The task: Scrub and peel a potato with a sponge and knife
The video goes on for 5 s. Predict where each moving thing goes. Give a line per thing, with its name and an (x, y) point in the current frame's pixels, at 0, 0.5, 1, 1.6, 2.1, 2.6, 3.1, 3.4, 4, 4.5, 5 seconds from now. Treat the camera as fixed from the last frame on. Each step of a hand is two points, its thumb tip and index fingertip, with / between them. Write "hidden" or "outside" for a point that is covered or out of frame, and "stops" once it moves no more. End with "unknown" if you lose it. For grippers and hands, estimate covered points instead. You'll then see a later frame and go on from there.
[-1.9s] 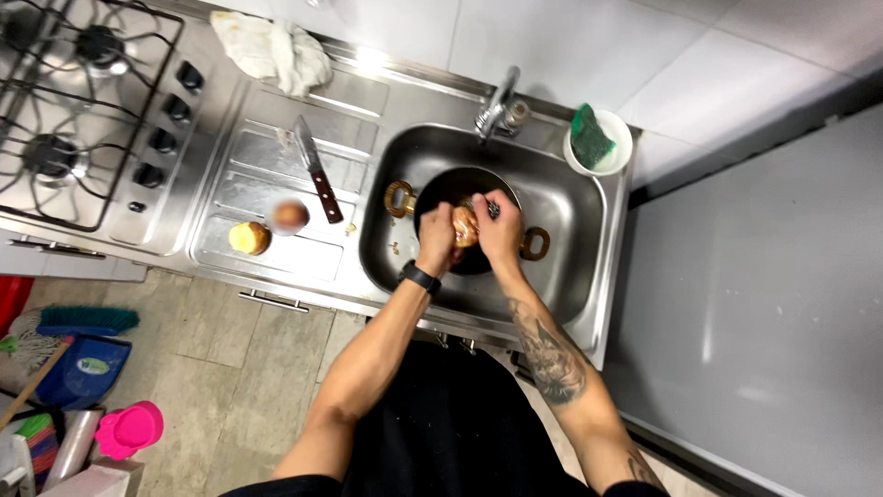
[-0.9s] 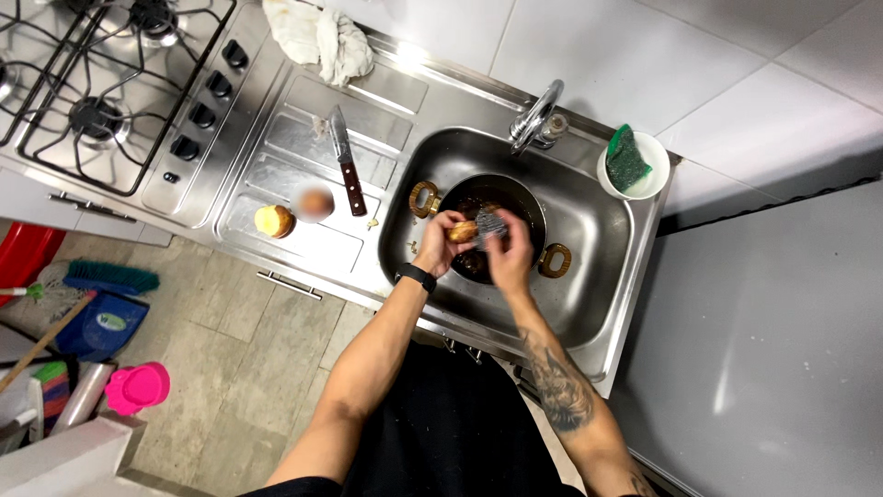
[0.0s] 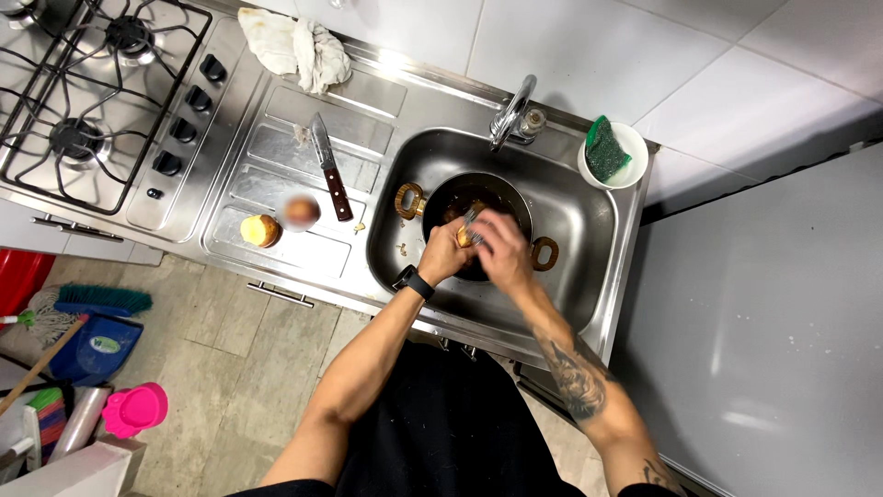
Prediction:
brown and yellow whole potato: (464, 236) (465, 233) (469, 229) (467, 232) (434, 232) (421, 228) (412, 230) (425, 236) (386, 242) (334, 250) (391, 227)
steel wool scrubber: (475, 221) (479, 219) (507, 219) (503, 232) (461, 221) (465, 208) (482, 216) (466, 227) (445, 231) stops
wooden-handled kitchen knife: (331, 168) (331, 168) (331, 168) (331, 168) (331, 168) (331, 168) (331, 168) (331, 168) (331, 168) (348, 166) (543, 257)
left hand: (479, 248)/(475, 238) (478, 249)/(478, 236) (482, 246)/(483, 227) (487, 246)/(488, 215) (463, 241)/(454, 208) (456, 238)/(446, 207) (443, 246)/(437, 216) (449, 251)/(434, 231) (401, 248)/(377, 232) (322, 234)/(340, 229) (392, 206)/(407, 203)
right hand: (477, 241)/(470, 228) (486, 236)/(476, 225) (506, 217)/(507, 204) (492, 226)/(491, 218) (452, 219)/(450, 219) (457, 195)/(453, 189) (472, 205)/(472, 202) (451, 216)/(452, 210) (398, 205)/(398, 202) (385, 193)/(380, 174) (619, 295)/(628, 284)

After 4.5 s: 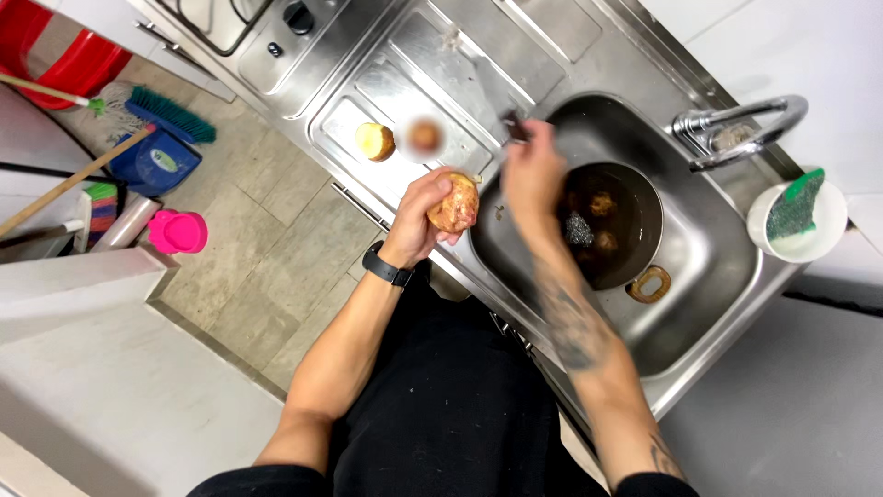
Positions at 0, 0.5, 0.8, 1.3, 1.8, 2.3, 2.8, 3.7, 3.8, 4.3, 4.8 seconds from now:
brown and yellow whole potato: (454, 203) (545, 220) (556, 223) (549, 227) (546, 232) (544, 232) (550, 233) (551, 239) stops
wooden-handled kitchen knife: (497, 102) (712, 337) (689, 367) (671, 346) (679, 338) (680, 346) (731, 345) (697, 339) (696, 339) (688, 342) (683, 340)
left hand: (449, 181)/(468, 180) (560, 198)/(574, 198) (576, 211)/(585, 203) (570, 213)/(578, 207) (562, 228)/(567, 217) (558, 223)/(569, 219) (574, 246)/(578, 217) (577, 208)/(580, 226) (575, 209)/(578, 227) (577, 209)/(578, 225) (570, 207)/(574, 223)
right hand: (520, 148)/(526, 124) (775, 418)/(790, 408) (738, 440)/(754, 422) (719, 413)/(736, 395) (762, 392)/(774, 384) (743, 402)/(737, 419) (830, 443)/(847, 429) (796, 422)/(806, 411) (793, 419)/(805, 410) (770, 416)/(782, 411) (719, 418)/(780, 392)

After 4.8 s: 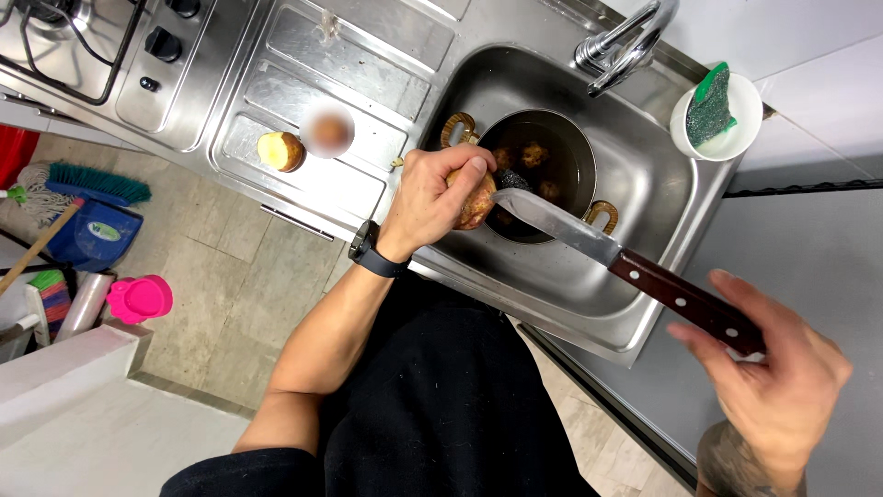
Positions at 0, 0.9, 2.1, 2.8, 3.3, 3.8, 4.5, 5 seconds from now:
brown and yellow whole potato: (470, 197) (473, 191) (483, 203) (475, 211) (490, 203) (494, 187) (507, 180) (524, 163)
wooden-handled kitchen knife: (618, 258) (697, 231) (615, 259) (615, 265) (648, 208) (733, 178) (700, 214) (675, 223)
left hand: (479, 157)/(491, 173) (508, 190)/(494, 178) (492, 163)/(496, 182) (513, 177)/(508, 205) (518, 159)/(495, 196) (523, 212)/(518, 175) (510, 161)/(518, 146) (538, 200)/(527, 122)
right hand: (677, 324)/(726, 282) (830, 282)/(804, 282) (688, 317)/(703, 302) (741, 361)/(688, 332) (767, 232)/(772, 201) outside/(866, 219) (823, 261)/(830, 261) (781, 256)/(779, 253)

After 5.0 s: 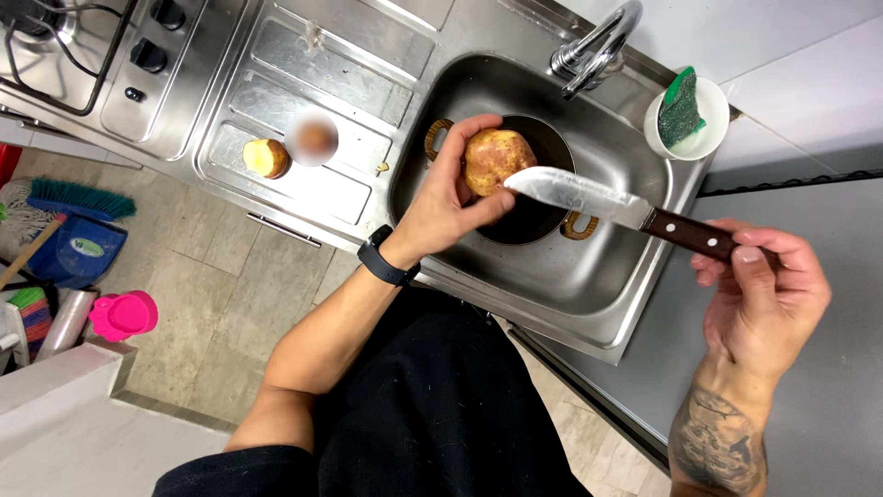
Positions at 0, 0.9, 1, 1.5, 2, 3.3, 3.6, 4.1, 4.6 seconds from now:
wooden-handled kitchen knife: (646, 218) (638, 221) (639, 220) (630, 222) stops
right hand: (744, 245)/(742, 243) (723, 249)/(722, 246) (720, 250)/(722, 246) (710, 251)/(710, 245) (704, 250)/(701, 246) (704, 250)/(698, 246) (702, 249)/(698, 247) (700, 251)/(698, 249) (704, 254)/(705, 253)

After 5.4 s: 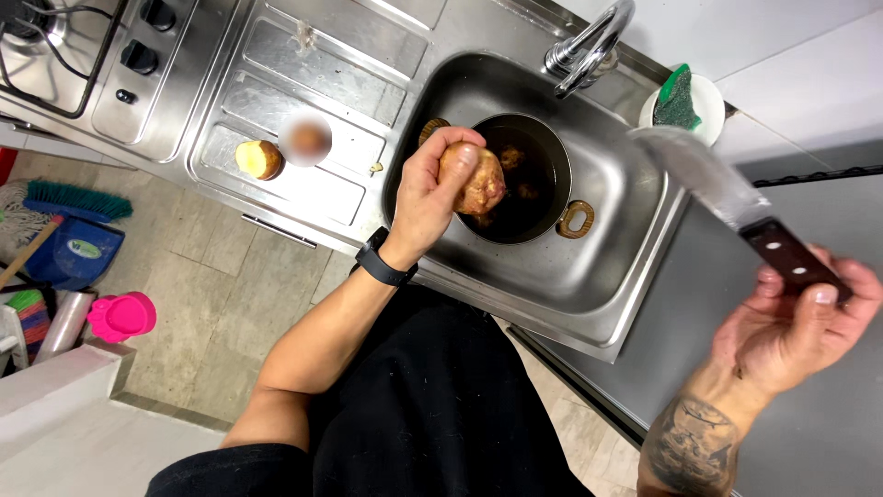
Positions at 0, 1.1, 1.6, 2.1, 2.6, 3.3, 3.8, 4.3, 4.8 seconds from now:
brown and yellow whole potato: (473, 179) (478, 166) (485, 176) (479, 179) (492, 182) stops
wooden-handled kitchen knife: (745, 218) (634, 244) (656, 192) (688, 190) (672, 202) (680, 177) (671, 179) (703, 157) (687, 169)
left hand: (470, 149)/(482, 146) (482, 191)/(480, 128) (493, 208)/(494, 140) (502, 204)/(490, 146) (479, 196)/(499, 145) (500, 207)/(490, 135) (500, 209)/(495, 139) (498, 208)/(493, 142) (507, 208)/(499, 145)
right hand: (821, 288)/(846, 271) (726, 303)/(743, 293) (808, 187)/(782, 183) (864, 215)/(836, 192) (830, 228)/(811, 206) (848, 201)/(827, 181) (832, 201)/(809, 182) (873, 149)/(831, 142) (860, 162)/(824, 155)

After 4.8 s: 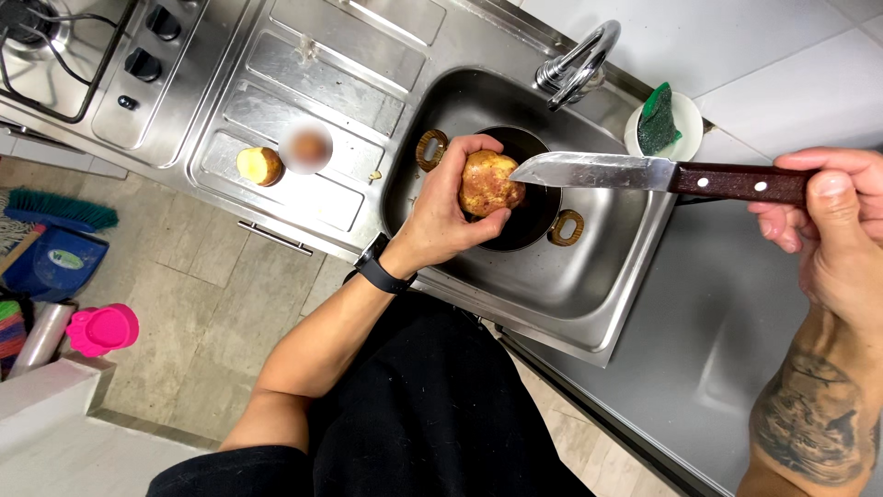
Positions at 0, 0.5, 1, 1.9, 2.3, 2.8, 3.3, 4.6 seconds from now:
brown and yellow whole potato: (490, 184) (489, 183) (488, 182) (489, 183) (489, 194) (489, 183) (492, 204) (489, 169)
wooden-handled kitchen knife: (672, 177) (664, 176) (678, 172) (682, 191) (673, 183) (652, 191) (646, 176) (538, 196)
left hand: (505, 212)/(497, 151) (502, 211)/(496, 151) (508, 203)/(496, 152) (506, 204)/(497, 154) (483, 159)/(499, 163) (516, 204)/(502, 154) (478, 165)/(508, 174) (492, 161)/(489, 146)
right hand: (827, 169)/(794, 164) (813, 169)/(779, 162) (820, 170)/(789, 164) (825, 185)/(790, 176) (819, 190)/(786, 174) (778, 179)/(747, 180) (757, 177)/(730, 175) (555, 221)/(556, 212)

